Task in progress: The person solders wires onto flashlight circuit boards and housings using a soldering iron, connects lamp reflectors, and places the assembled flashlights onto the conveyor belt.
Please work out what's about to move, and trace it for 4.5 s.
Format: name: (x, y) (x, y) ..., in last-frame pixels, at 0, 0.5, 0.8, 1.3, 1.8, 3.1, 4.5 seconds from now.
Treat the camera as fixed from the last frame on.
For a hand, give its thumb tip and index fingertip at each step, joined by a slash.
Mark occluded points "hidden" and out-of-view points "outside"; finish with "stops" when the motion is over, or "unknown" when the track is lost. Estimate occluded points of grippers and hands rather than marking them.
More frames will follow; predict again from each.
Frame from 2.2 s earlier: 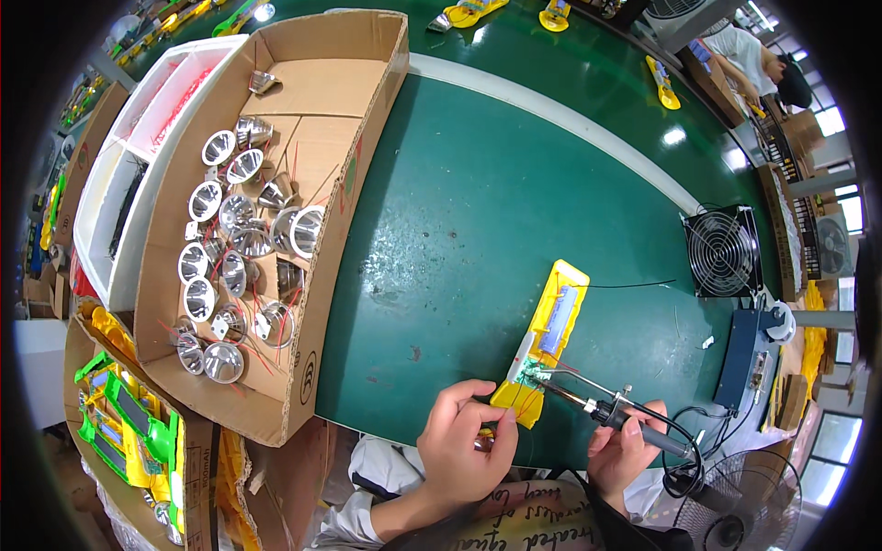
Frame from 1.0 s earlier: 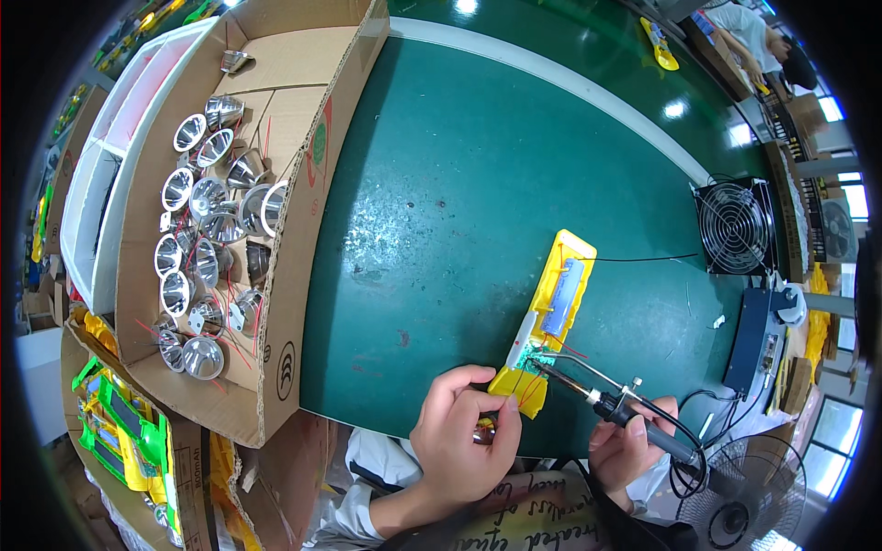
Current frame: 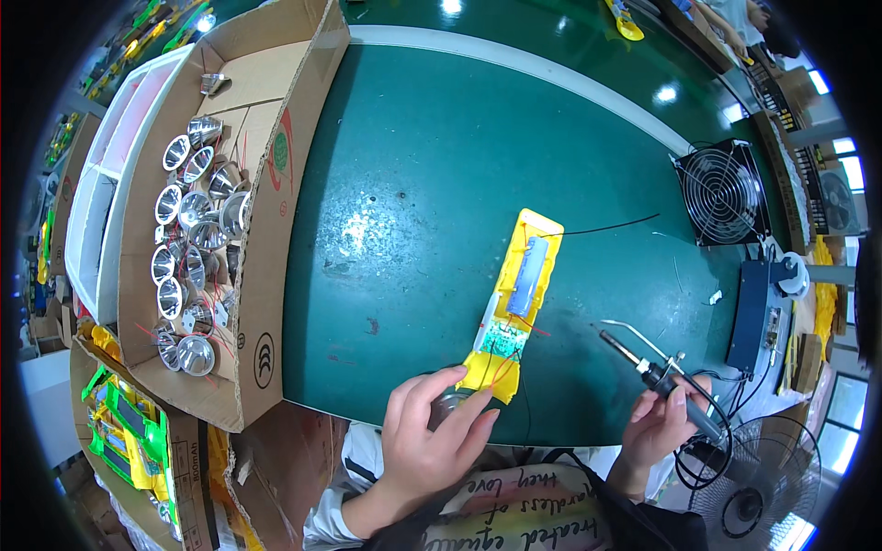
soldering iron with solder feed tube: (659, 379) (676, 365) (679, 360) (657, 382) (608, 395) (611, 397) (700, 332)
silver lamp reflector with wires: (448, 408) (454, 395) (422, 383) (420, 396) (435, 394) stops
left hand: (475, 413)/(483, 392) (477, 393)/(480, 379) (458, 411)/(461, 407) (477, 385)/(475, 383) (484, 386)/(482, 382) (487, 384)/(483, 386) (458, 369)/(452, 359)
right hand: (682, 385)/(682, 380) (695, 371)/(692, 372) (697, 367)/(696, 369) (685, 390)/(680, 386) (640, 400)/(640, 388) (637, 400)/(647, 393) (722, 339)/(721, 329)

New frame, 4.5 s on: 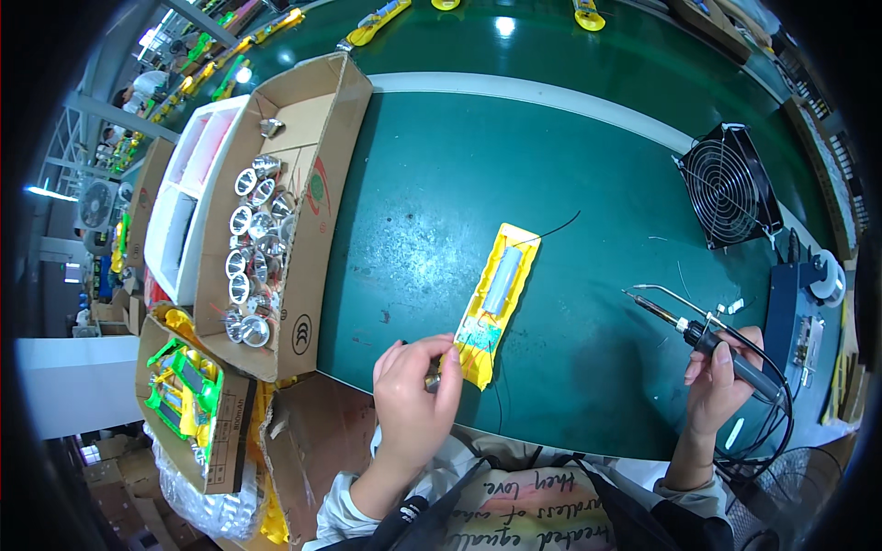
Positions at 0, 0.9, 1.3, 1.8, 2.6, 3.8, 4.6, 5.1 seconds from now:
soldering iron with solder feed tube: (700, 337) (702, 325) (720, 322) (719, 320) (734, 305) (727, 319) (710, 316) (682, 344)
yellow flashlight housing with battery: (493, 303) (475, 39) (473, 20) stops
silver lamp reflector with wires: (433, 375) (433, 106) (434, 48) stops
yellow flashlight housing with battery: (445, 3) (445, 3) (445, 3) outside (487, 283) stops
silver lamp reflector with wires: hidden hidden hidden hidden hidden (382, 301) (386, 327) (429, 373)
left hand: (451, 356)/(447, 348) (482, 44)/(465, 33) outside (433, 14)/outside (462, 333)/(429, 296) (357, 301)/(372, 290) (411, 312)/(410, 308) (456, 353)/(444, 354)
right hand: (723, 344)/(727, 335) (708, 329)/(714, 329) (735, 327)/(729, 329) (727, 320)/(725, 320) (746, 312)/(744, 311) (738, 324)/(738, 320) (723, 316)/(728, 321) (711, 349)/(712, 351)

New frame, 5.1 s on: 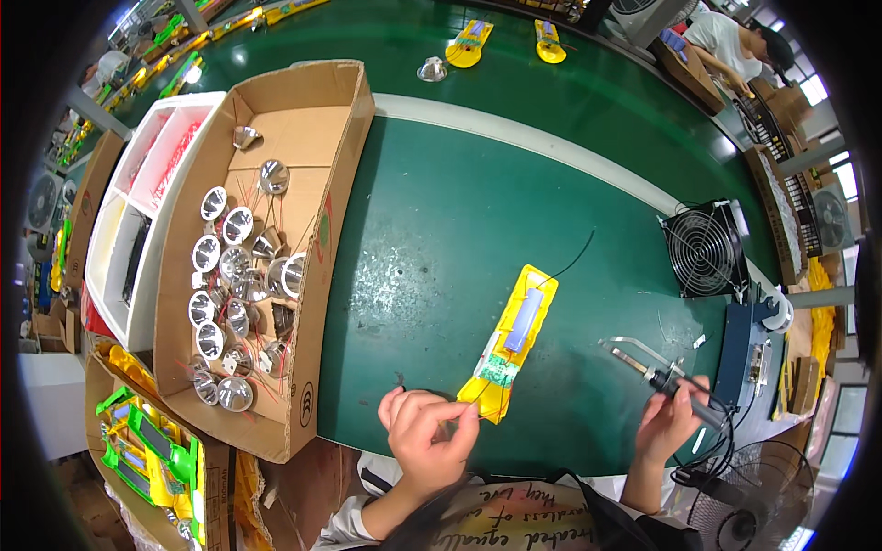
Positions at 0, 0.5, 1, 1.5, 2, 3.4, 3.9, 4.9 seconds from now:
soldering iron with solder feed tube: (663, 382) (586, 426) (575, 424) (577, 427) (580, 432) (589, 422) stops
left hand: (467, 408)/(459, 411) (473, 407)/(469, 413) (474, 408)/(469, 413) (474, 408)/(469, 414) (476, 408)/(468, 412) (480, 413)/(477, 411) stops
right hand: (689, 384)/(687, 384) (605, 433)/(610, 421) (590, 434)/(600, 421) (593, 436)/(603, 424) (593, 443)/(607, 433) (611, 425)/(621, 418) (609, 420)/(614, 414) (606, 420)/(620, 418)

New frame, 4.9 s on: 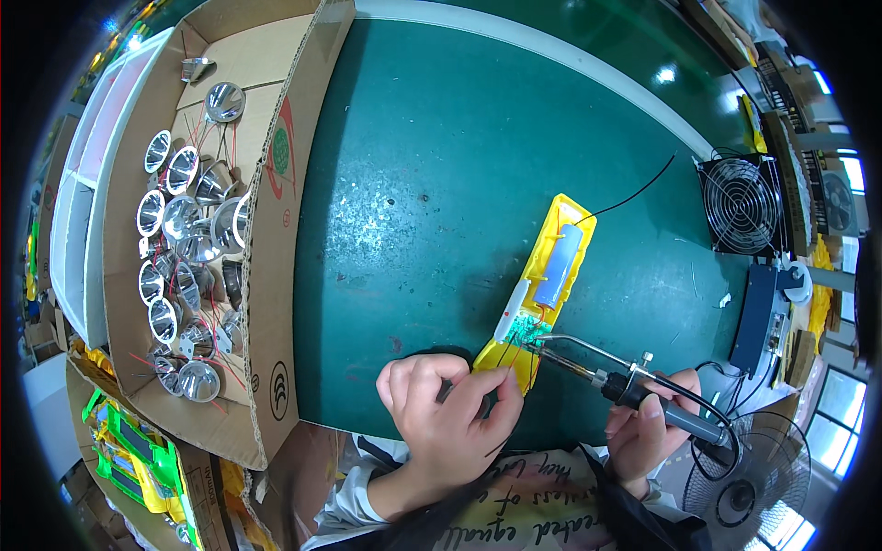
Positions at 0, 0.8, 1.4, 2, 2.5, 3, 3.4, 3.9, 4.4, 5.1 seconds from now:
soldering iron with solder feed tube: (626, 391) (648, 388) (717, 332) (704, 311) (712, 305) (711, 298) (732, 310) (749, 322) (738, 308) (731, 309)
yellow flashlight housing with battery: (539, 292) (539, 292) (549, 269) outside outside stops
silver lamp reflector with wires: (446, 391) hidden hidden (513, 12) outside stops
yellow flashlight housing with battery: outside outside outside outside outside outside outside (564, 285) (565, 294) (565, 294)
left hand: (496, 378)/(497, 378) (494, 376)/(497, 374) (530, 331)/(509, 270) outside outside outside outside (549, 333)/(506, 321) (184, 119)/(181, 127) (206, 123)/(198, 124)
right hand: (651, 394)/(660, 389) (681, 394)/(678, 384) (737, 337)/(732, 334) (718, 316)/(713, 316) (726, 310)/(714, 313) (728, 309)/(716, 314) (745, 318)/(737, 320) (758, 332)/(757, 329) (748, 316)/(745, 315) (742, 316)/(741, 311)

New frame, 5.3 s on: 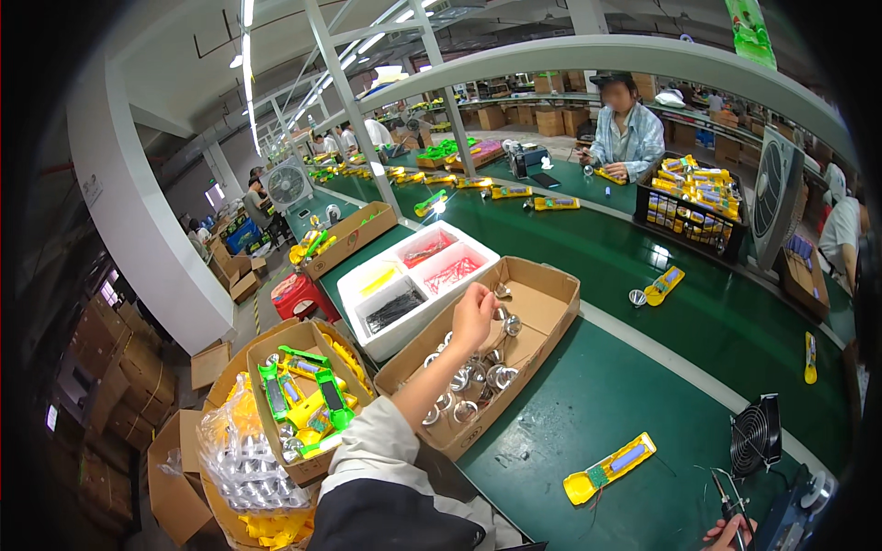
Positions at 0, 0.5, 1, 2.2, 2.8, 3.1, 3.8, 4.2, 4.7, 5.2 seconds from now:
soldering iron with solder feed tube: (730, 511) (727, 509) (685, 549) (627, 530) (650, 544) outside (681, 550) (638, 534) (629, 530) (630, 530)
silver lamp reflector with wires: (498, 315) hidden hidden hidden hidden (541, 491) (548, 499) (552, 503) stops
left hand: (492, 295)/(490, 299) (545, 469)/(543, 465) (557, 488)/(556, 484) (573, 498)/(572, 492) (571, 499)/(573, 488) (526, 494)/(538, 484) (549, 508)/(557, 503) (568, 499)/(570, 492) unknown
right hand: (737, 513)/(737, 517) (730, 506)/(730, 512) outside (636, 534)/(643, 537) (665, 543)/outside outside outside (651, 535)/(654, 540) (643, 530)/(648, 536) (645, 530)/(649, 535)

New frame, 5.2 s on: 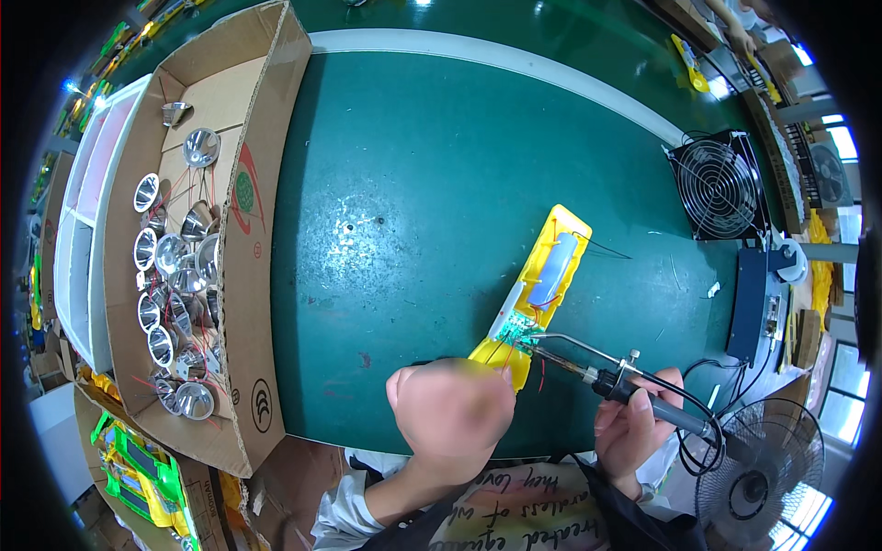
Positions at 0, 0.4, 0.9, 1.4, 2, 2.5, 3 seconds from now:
soldering iron with solder feed tube: (615, 387) (614, 388) (611, 388) (612, 388) (637, 387) (668, 365) (704, 304)
yellow flashlight housing with battery: (533, 298) (533, 298) (533, 298) (533, 298) (533, 298) (533, 298) (546, 203)
silver lamp reflector with wires: (472, 407) (474, 406) (472, 405) (470, 404) (467, 403) (462, 408) (484, 342)
right hand: (644, 392)/(643, 381) (642, 393)/(642, 381) (639, 394)/(641, 381) (640, 394)/(641, 381) (662, 392)/(661, 381) (690, 373)/(691, 367) (717, 314)/(718, 310)

